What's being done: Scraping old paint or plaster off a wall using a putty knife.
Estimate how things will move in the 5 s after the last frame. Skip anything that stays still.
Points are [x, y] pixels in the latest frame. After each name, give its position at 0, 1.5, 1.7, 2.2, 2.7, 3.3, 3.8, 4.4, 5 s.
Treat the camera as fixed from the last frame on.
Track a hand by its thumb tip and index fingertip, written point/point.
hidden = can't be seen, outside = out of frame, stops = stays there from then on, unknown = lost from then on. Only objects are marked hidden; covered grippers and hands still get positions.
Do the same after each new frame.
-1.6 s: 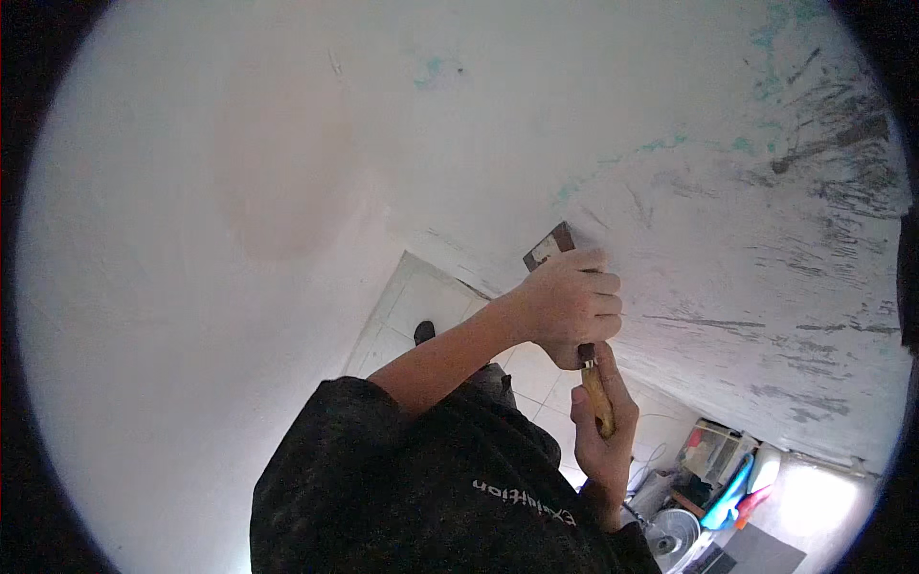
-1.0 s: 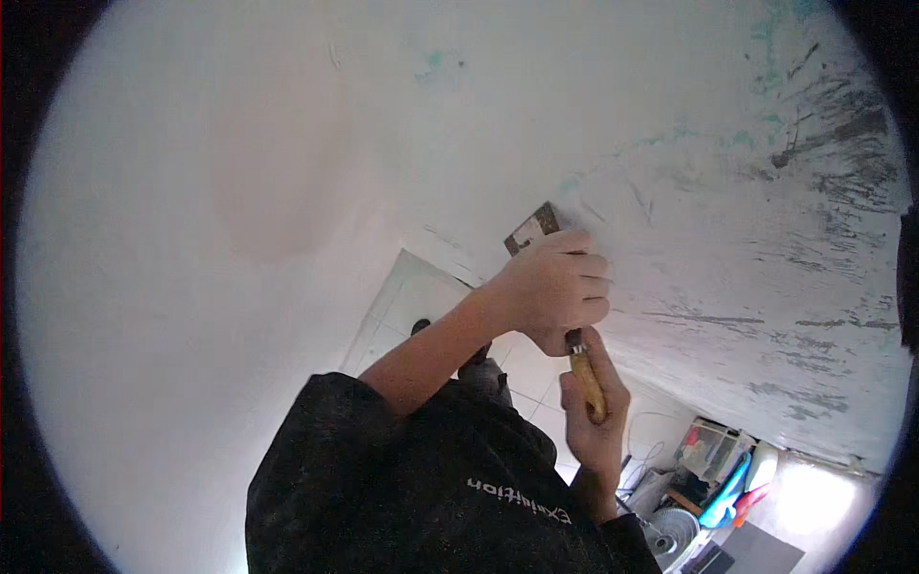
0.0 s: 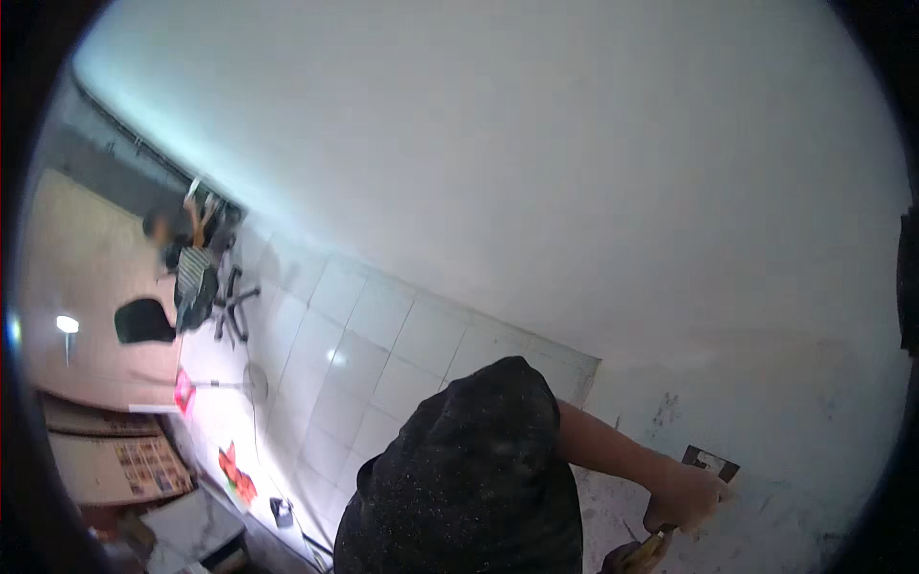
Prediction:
putty knife with wooden handle: [681, 509] outside outside outside outside hidden outside hidden hidden
left hand: [659, 523]/[669, 519] [771, 535]/[815, 525] [826, 472]/[876, 409] [824, 483]/[877, 426] unknown
right hand: [649, 557]/[665, 531] outside outside outside outside outside outside outside unknown

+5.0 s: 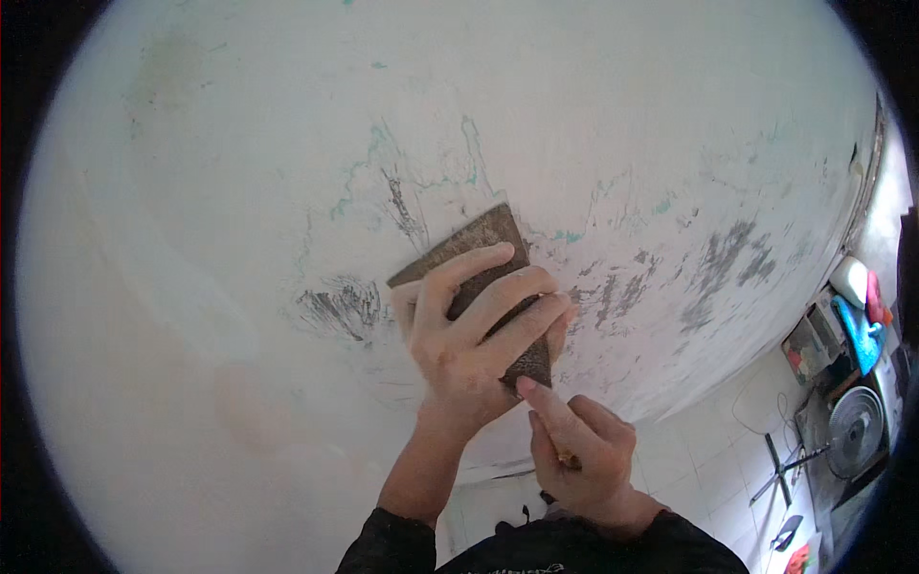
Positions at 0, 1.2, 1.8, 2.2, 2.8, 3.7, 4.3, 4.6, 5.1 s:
putty knife with wooden handle: [500, 319] [492, 310] [467, 311] [469, 307] [462, 277] [482, 286] [528, 331] [505, 337] [491, 318]
left hand: [559, 309]/[555, 304] [553, 302]/[549, 293] [503, 292]/[503, 285] [495, 288]/[486, 256] [495, 284]/[492, 255] [526, 300]/[514, 270] [584, 340]/[565, 330] [564, 349]/[550, 338] [562, 332]/[539, 329]
right hand: [540, 425]/[524, 374] [529, 421]/[516, 365] [484, 437]/[502, 354] [482, 415]/[509, 348] [475, 415]/[506, 343] [490, 420]/[510, 340] [551, 425]/[575, 342] [539, 441]/[559, 366] [527, 434]/[548, 360]

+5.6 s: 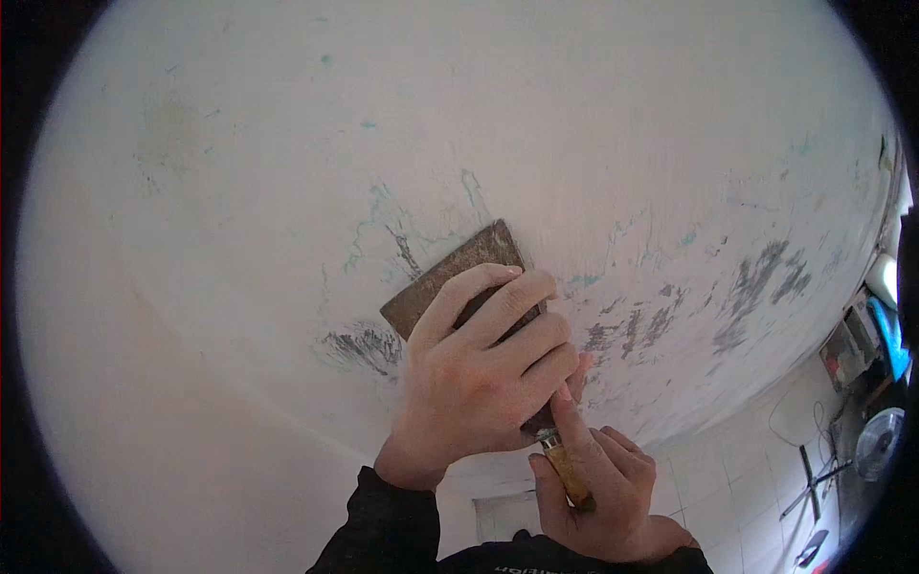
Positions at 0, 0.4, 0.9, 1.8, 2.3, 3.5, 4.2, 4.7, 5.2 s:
putty knife with wooden handle: [503, 356] [508, 356] [493, 347] [493, 336] [475, 300] [530, 382] [539, 380] [533, 378] [526, 376]
left hand: [580, 356]/[555, 364] [577, 348]/[555, 360] [565, 344]/[545, 354] [550, 322]/[533, 341] [538, 282]/[519, 307] [570, 361]/[562, 377] [581, 359]/[571, 370] [579, 356]/[574, 381] [576, 359]/[567, 367]
right hand: [544, 459]/[565, 388] [548, 455]/[566, 379] [541, 463]/[556, 384] [532, 454]/[549, 366] [527, 429]/[544, 330] [575, 464]/[579, 390] [575, 460]/[584, 393] [571, 465]/[576, 397] [568, 465]/[576, 396]

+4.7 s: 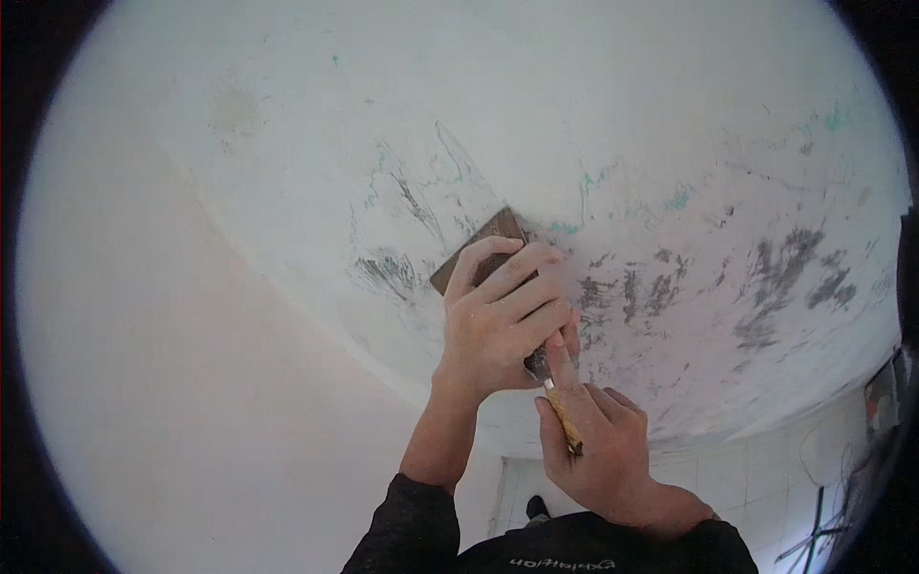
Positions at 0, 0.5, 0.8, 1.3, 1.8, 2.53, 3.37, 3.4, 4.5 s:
putty knife with wooden handle: [514, 316] [506, 312] [501, 312] [505, 315] [501, 308] [495, 303] [483, 264] [488, 269] [579, 426]
left hand: [560, 303]/[550, 326] [559, 306]/[545, 311] [551, 297]/[536, 303] [554, 302]/[538, 314] [551, 297]/[534, 307] [543, 290]/[529, 296] [536, 300]/[522, 282] [538, 303]/[525, 287] [581, 448]/[593, 352]
right hand: [542, 412]/[551, 342] [536, 410]/[549, 340] [531, 403]/[540, 334] [523, 405]/[541, 333] [527, 403]/[539, 328] [520, 398]/[529, 321] [513, 382]/[526, 307] [513, 383]/[527, 309] [599, 472]/[631, 429]

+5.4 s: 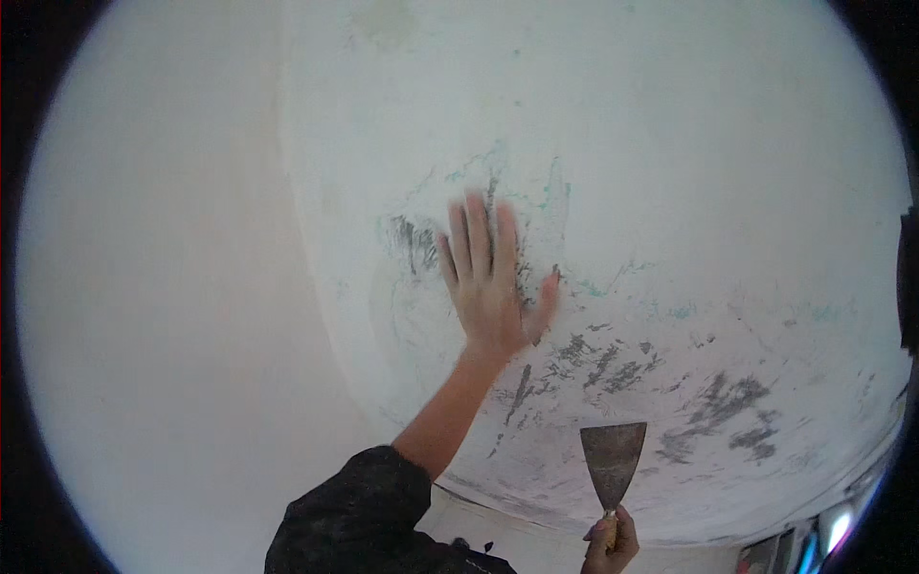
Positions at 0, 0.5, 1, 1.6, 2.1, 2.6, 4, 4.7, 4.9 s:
putty knife with wooden handle: [612, 474] [580, 461] [519, 413] [459, 413] [474, 398] [469, 391] [510, 340] stops
left hand: [547, 284]/[499, 225] [379, 504]/[373, 496] [449, 442]/[430, 402] [476, 461]/[438, 391] [499, 423]/[445, 380] [491, 419]/[435, 374] [496, 389]/[460, 291] [480, 396]/[442, 289] [477, 390]/[441, 292]
right hand: [608, 517]/[608, 504] [586, 509]/[589, 492] [511, 476]/[529, 448] [461, 469]/[473, 436] [489, 458]/[495, 433] [493, 453]/[495, 418] [490, 449]/[501, 415] [483, 451]/[499, 412] [481, 451]/[496, 410]

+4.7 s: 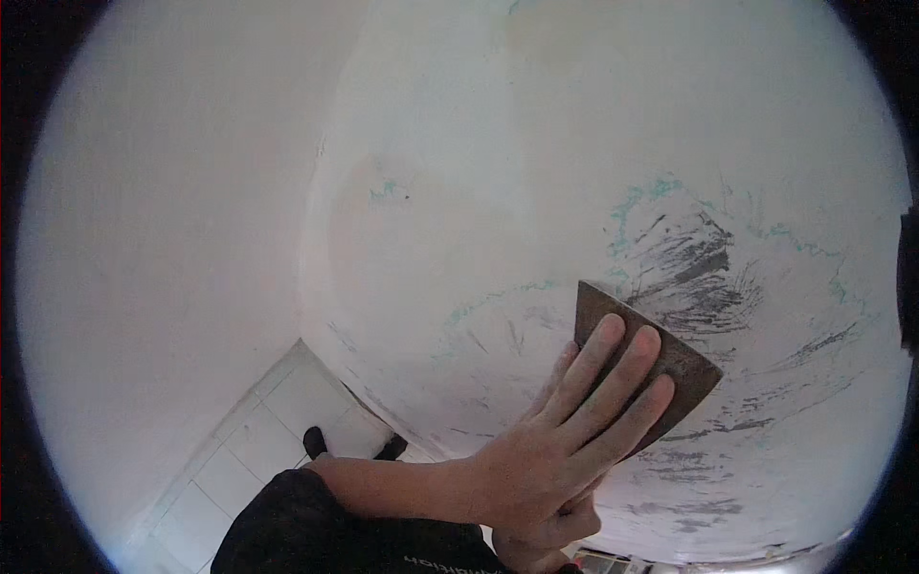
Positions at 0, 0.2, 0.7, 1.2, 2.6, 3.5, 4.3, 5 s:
putty knife with wooden handle: [615, 402] [612, 403] [549, 426] [683, 485] [654, 434] [651, 426] [682, 417] [711, 405]
left hand: [592, 500]/[664, 377] [594, 495]/[655, 375] [586, 538]/[589, 350] unknown
right hand: [488, 474]/[522, 433] [487, 475]/[522, 433] [465, 496]/[533, 450] [595, 538]/[644, 515] [595, 503]/[640, 485] [535, 532]/[583, 485] [583, 538]/[571, 526] [611, 531]/[595, 511]

